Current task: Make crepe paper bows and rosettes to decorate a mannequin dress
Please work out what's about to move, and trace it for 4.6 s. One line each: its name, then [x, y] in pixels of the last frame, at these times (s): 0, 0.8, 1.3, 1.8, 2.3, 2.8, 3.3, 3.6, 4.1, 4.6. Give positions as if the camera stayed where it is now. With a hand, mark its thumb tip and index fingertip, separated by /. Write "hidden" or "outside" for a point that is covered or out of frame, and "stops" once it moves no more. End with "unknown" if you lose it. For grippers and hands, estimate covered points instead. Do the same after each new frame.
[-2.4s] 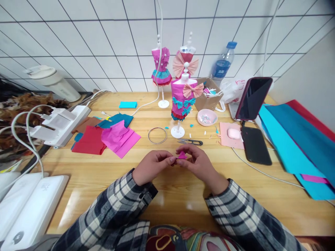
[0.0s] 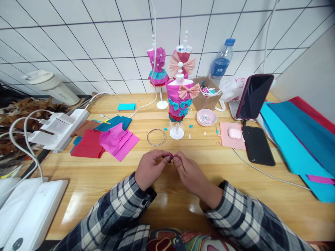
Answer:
black thread snips: [175, 160] [180, 153] [189, 153] [191, 151] [189, 153] [185, 150] [175, 159] [176, 159] [176, 161] [175, 162]
left hand: [170, 158]/[172, 157] [166, 152]/[172, 151] [168, 155]/[173, 155] [171, 158]/[174, 151] [172, 160]/[174, 161] [169, 154]/[169, 156] [168, 153]/[169, 157] [169, 154]/[169, 157] [171, 156]/[171, 160] [171, 156]/[173, 159]
right hand: [174, 160]/[173, 164] [178, 150]/[172, 159] [181, 156]/[176, 157] [176, 159]/[179, 157] [177, 159]/[176, 159] [186, 149]/[180, 157] [175, 158]/[174, 168] [175, 158]/[175, 168] [175, 157]/[174, 170] [175, 157]/[171, 164]

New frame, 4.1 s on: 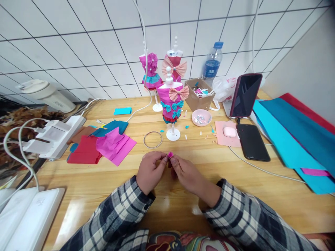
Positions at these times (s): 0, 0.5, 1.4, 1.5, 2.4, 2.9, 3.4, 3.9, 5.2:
black thread snips: [171, 162] [170, 163] [170, 163] [170, 162] [170, 157] [185, 151] [192, 152] stops
left hand: [167, 158]/[168, 162] [167, 158]/[169, 161] [167, 158]/[169, 160] [167, 158]/[169, 159] [167, 157]/[169, 158] [172, 160]/[168, 150] [174, 161]/[173, 159] [176, 165]/[174, 166] [171, 160]/[170, 161]
right hand: [171, 159]/[171, 171] [172, 158]/[169, 166] [172, 158]/[170, 167] [172, 158]/[170, 167] [174, 156]/[174, 167] [178, 155]/[176, 151] [175, 157]/[174, 159] [178, 157]/[178, 159] [173, 161]/[171, 161]

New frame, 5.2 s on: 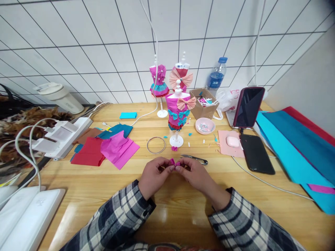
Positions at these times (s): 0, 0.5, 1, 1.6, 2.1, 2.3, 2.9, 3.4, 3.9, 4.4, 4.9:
left hand: [174, 167]/[173, 167] [177, 169]/[174, 171] [174, 166]/[174, 168] [176, 167]/[176, 166] [173, 163]/[172, 163] stops
right hand: [176, 168]/[174, 167] [177, 169]/[176, 169] [177, 169]/[174, 162] [176, 165]/[176, 166] [176, 165]/[177, 167] [177, 164]/[178, 167] [178, 165]/[175, 161] [177, 165]/[176, 163] [179, 163]/[178, 161] [179, 163]/[180, 165] [176, 166]/[177, 162]

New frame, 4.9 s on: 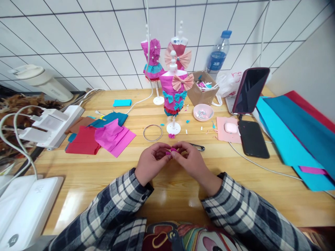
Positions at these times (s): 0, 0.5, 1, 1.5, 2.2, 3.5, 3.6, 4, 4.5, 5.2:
magenta crepe paper bow: [172, 151] [172, 151] [171, 153] [173, 159] [173, 159] [173, 159] [173, 159] [173, 159] [175, 159] [172, 158]
left hand: [174, 156]/[170, 149] [173, 155]/[164, 147] [170, 152]/[164, 147] [166, 155]/[167, 157] [165, 145]/[166, 146] [169, 151]/[170, 153] [167, 149]/[169, 152] [168, 151]/[169, 154] [171, 155]/[172, 148] [170, 155]/[169, 152]
right hand: [172, 153]/[173, 149] [174, 151]/[175, 151] [179, 147]/[178, 145] [175, 136]/[177, 136] [167, 145]/[167, 146] [170, 152]/[167, 151] [170, 152]/[168, 151] [170, 155]/[168, 152] [177, 150]/[176, 150] [172, 155]/[176, 147]

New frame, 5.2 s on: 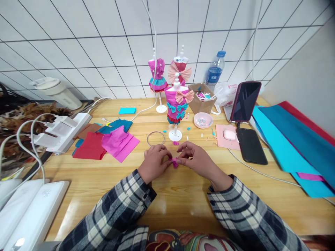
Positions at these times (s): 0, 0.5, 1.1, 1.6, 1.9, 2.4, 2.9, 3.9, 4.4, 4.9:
magenta crepe paper bow: [174, 162] [172, 150] [174, 151] [175, 155] [170, 152] [171, 157] stops
left hand: [172, 161]/[171, 157] [169, 153]/[164, 145] [172, 155]/[168, 148] [171, 156]/[170, 157] [168, 154]/[169, 154] [170, 158]/[172, 159] [171, 158]/[172, 156] [170, 154]/[170, 158] [170, 154]/[172, 161] [171, 159]/[171, 158]
right hand: [175, 160]/[178, 153] [169, 158]/[175, 147] [172, 155]/[174, 151] [171, 157]/[173, 155] [171, 157]/[173, 145] [170, 160]/[170, 156] [173, 156]/[173, 154] [172, 157]/[172, 156] [172, 160]/[172, 156] [170, 160]/[169, 159]

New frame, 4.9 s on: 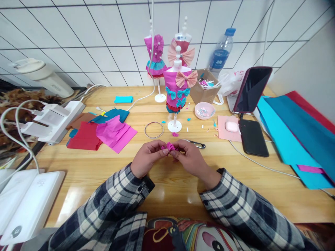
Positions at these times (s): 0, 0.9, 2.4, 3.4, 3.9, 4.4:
black thread snips: [193, 143] hidden hidden [186, 146] [187, 147] [185, 149]
right hand: [168, 152]/[167, 150] [176, 147]/[175, 146] [177, 145]/[176, 149] [184, 148]/[184, 146] [184, 150]/[184, 146] [182, 151]/[182, 147]

